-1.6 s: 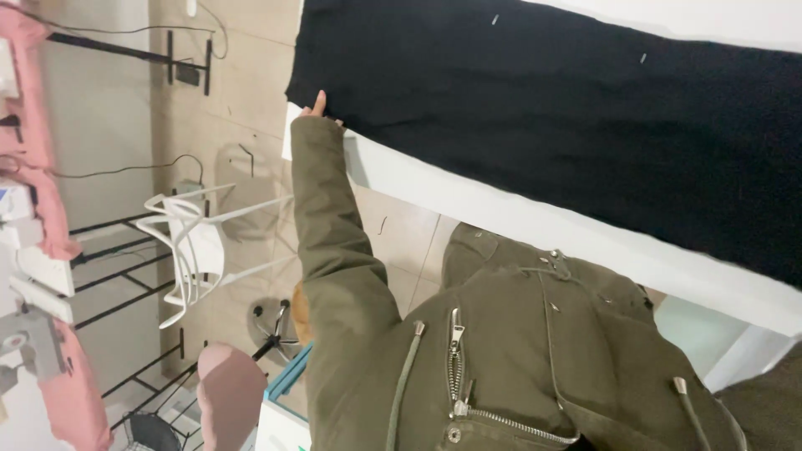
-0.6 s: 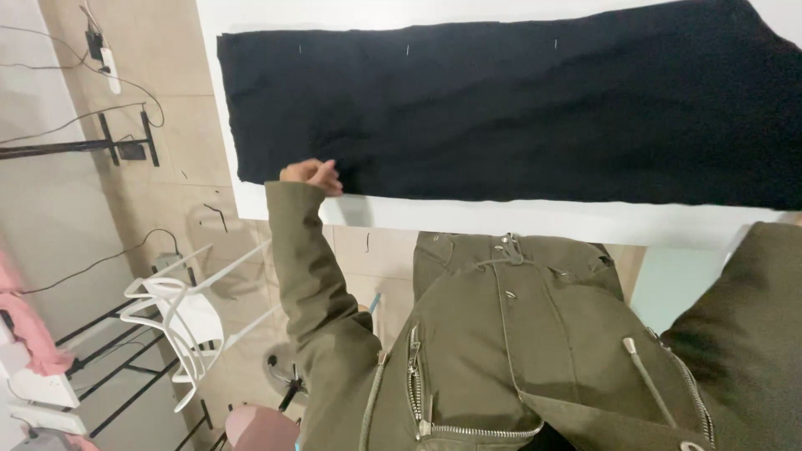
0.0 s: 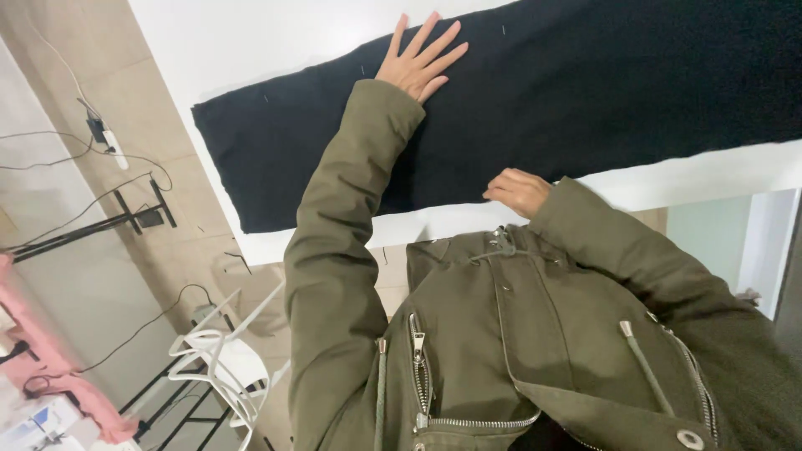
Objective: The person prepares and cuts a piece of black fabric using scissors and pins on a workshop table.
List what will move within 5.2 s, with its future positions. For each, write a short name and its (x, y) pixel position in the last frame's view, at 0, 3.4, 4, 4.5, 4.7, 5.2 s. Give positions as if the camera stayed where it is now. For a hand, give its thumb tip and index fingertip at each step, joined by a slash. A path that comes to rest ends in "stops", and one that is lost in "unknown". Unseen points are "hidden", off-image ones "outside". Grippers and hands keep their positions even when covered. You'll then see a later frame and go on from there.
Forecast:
black pinned trouser fabric: (520, 94) (506, 98) (502, 118) (537, 115) (605, 122) (662, 101)
left hand: (446, 78)/(466, 45) (269, 136)/(230, 109) (284, 187)/(256, 176) (369, 139)/(367, 130) (691, 97)/(736, 80) outside
right hand: (500, 199)/(485, 193) outside outside outside outside outside

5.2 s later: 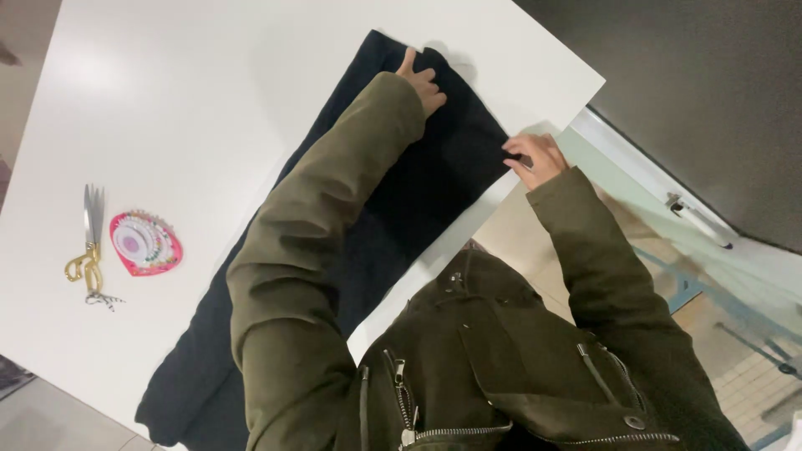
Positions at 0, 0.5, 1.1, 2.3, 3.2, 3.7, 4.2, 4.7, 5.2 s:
black pinned trouser fabric: (361, 223) (370, 216) (349, 232) (343, 257) (338, 241) (332, 260) (334, 255) (339, 257) (365, 261)
left hand: (418, 124)/(438, 101) (410, 117)/(409, 107) (353, 126)/(336, 96) (349, 136)/(352, 121) (349, 274)/(346, 259) (287, 296)/(280, 289) (254, 317)/(249, 302) (297, 372)/(297, 368) (361, 229)/(361, 205)
right hand: (507, 162)/(509, 148) (503, 165)/(514, 154) (430, 175)/(423, 154) (399, 185)/(387, 153) (512, 161)/(512, 146) (512, 165)/(523, 157) (537, 141)/(529, 128) (549, 135)/(547, 125) (521, 150)/(529, 141)

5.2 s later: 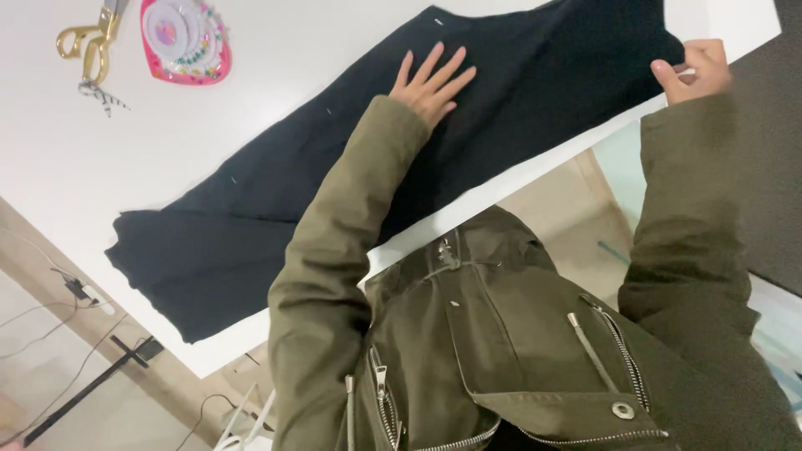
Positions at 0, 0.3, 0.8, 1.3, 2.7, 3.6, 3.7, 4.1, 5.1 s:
black pinned trouser fabric: (432, 150) (436, 142) (459, 148) (446, 117) (381, 148) (321, 170) (326, 170) (341, 162) (351, 173)
left hand: (455, 104)/(474, 71) (464, 98)/(476, 46) (500, 73)/(524, 37) (562, 68)/(594, 14) (289, 231)/(290, 218) (230, 325)/(219, 334) (208, 325)/(193, 327) (217, 319)/(210, 319) (253, 187)/(238, 165)
right hand: (657, 77)/(669, 70) (656, 82)/(671, 79) (668, 77)/(672, 67) (656, 85)/(674, 65) (560, 37)/(573, 14) (413, 215)/(402, 214) (410, 213)/(402, 213) (444, 187)/(430, 188) (384, 243)/(366, 238)

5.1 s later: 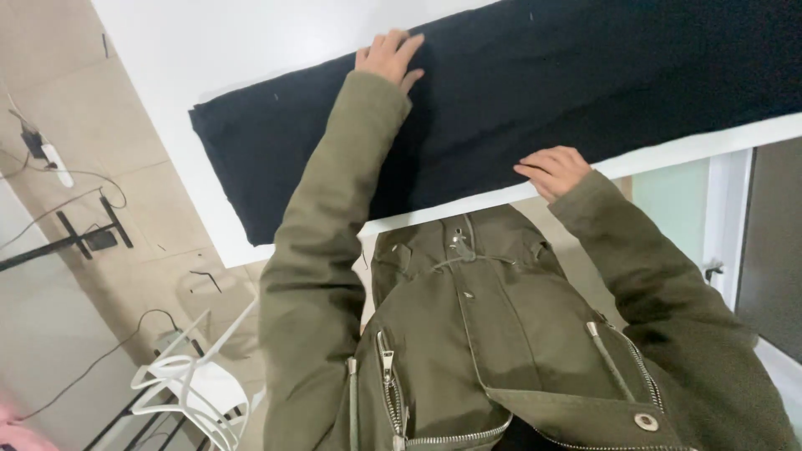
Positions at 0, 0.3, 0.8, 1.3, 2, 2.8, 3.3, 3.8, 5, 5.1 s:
black pinned trouser fabric: (551, 88) (569, 89) (554, 79) (555, 83) (641, 61) (591, 65) (578, 76) (547, 93) (544, 73) (556, 75)
left hand: (418, 67)/(419, 34) (447, 22)/(442, 14) (513, 52)/(535, 11) (541, 52)/(568, 17) (655, 5)/outside (516, 91)/(503, 46) (333, 203)/(309, 187) (284, 221)/(252, 225) (440, 194)/(432, 179) (438, 209)/(433, 197)
right hand: (533, 181)/(521, 167) (544, 175)/(524, 160) (579, 160)/(569, 148) (625, 150)/(621, 139) (712, 141)/(706, 125) (689, 26)/outside (683, 2)/outside (474, 189)/(449, 180) (392, 117)/(355, 106) (393, 111)/(357, 99)

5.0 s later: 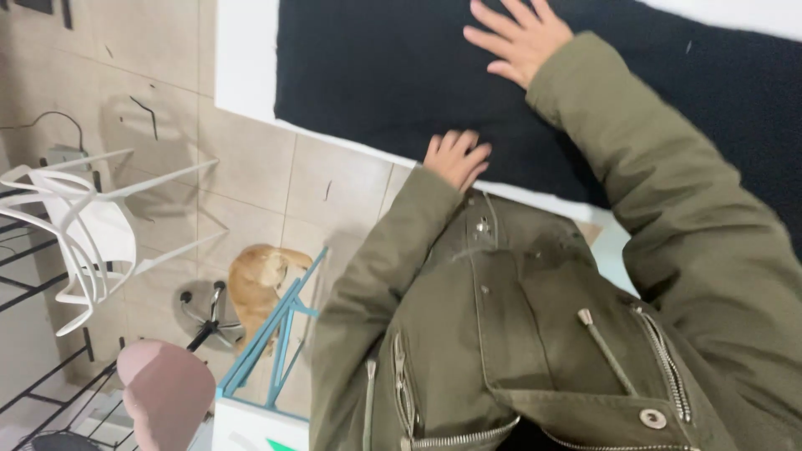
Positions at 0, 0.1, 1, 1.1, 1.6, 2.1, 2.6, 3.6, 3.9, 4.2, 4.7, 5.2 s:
black pinned trouser fabric: (664, 113) (672, 121) (605, 106) (604, 110) (599, 95) (595, 93) (638, 120) (632, 133) (648, 120) (627, 136) (621, 148) (632, 150)
left hand: (485, 168)/(488, 150) (473, 182)/(477, 168) (410, 116)/(360, 85) (395, 71)/(349, 32) (360, 89)/(310, 62) (301, 89)/(267, 88) (391, 151)/(391, 152) (355, 107)/(326, 70) (340, 105)/(318, 70) (338, 100)/(314, 61) (406, 94)/(392, 54) (472, 95)/(461, 54)
right hand: (491, 65)/(467, 29) (494, 61)/(471, 23) (381, 22)/outside (351, 23)/outside outside outside outside (438, 213)/(417, 205) (657, 194)/(669, 157) (678, 256)/(675, 245) (721, 242)/(782, 227) (773, 211)/outside

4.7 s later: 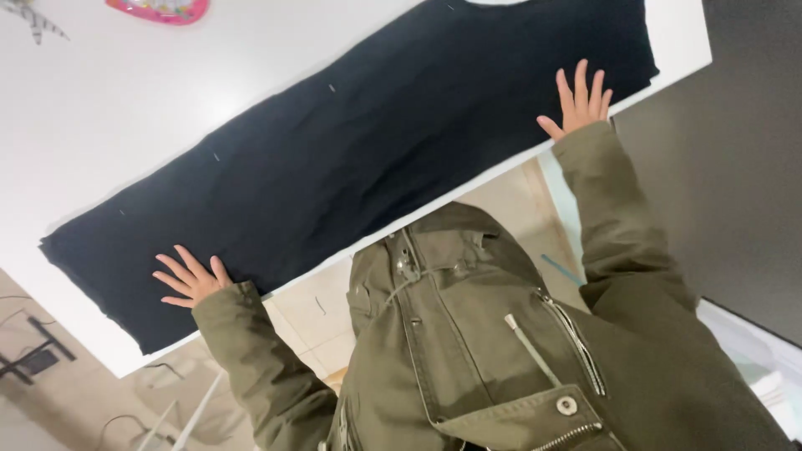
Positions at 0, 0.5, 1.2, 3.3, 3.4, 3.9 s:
black pinned trouser fabric: (382, 144) (384, 142) (411, 132) (392, 106) (384, 113) (357, 138)
left hand: (213, 255)/(176, 244) (254, 214)/(216, 201) (474, 188)/(483, 156) (302, 225)/(262, 221) (266, 262)/(225, 269) (155, 322)/(136, 341)
right hand: (539, 120)/(561, 72) (529, 76)/(553, 34) (628, 79)/(639, 76) (548, 55)/(550, 44) (548, 53)/(557, 34) (512, 40)/(507, 5)

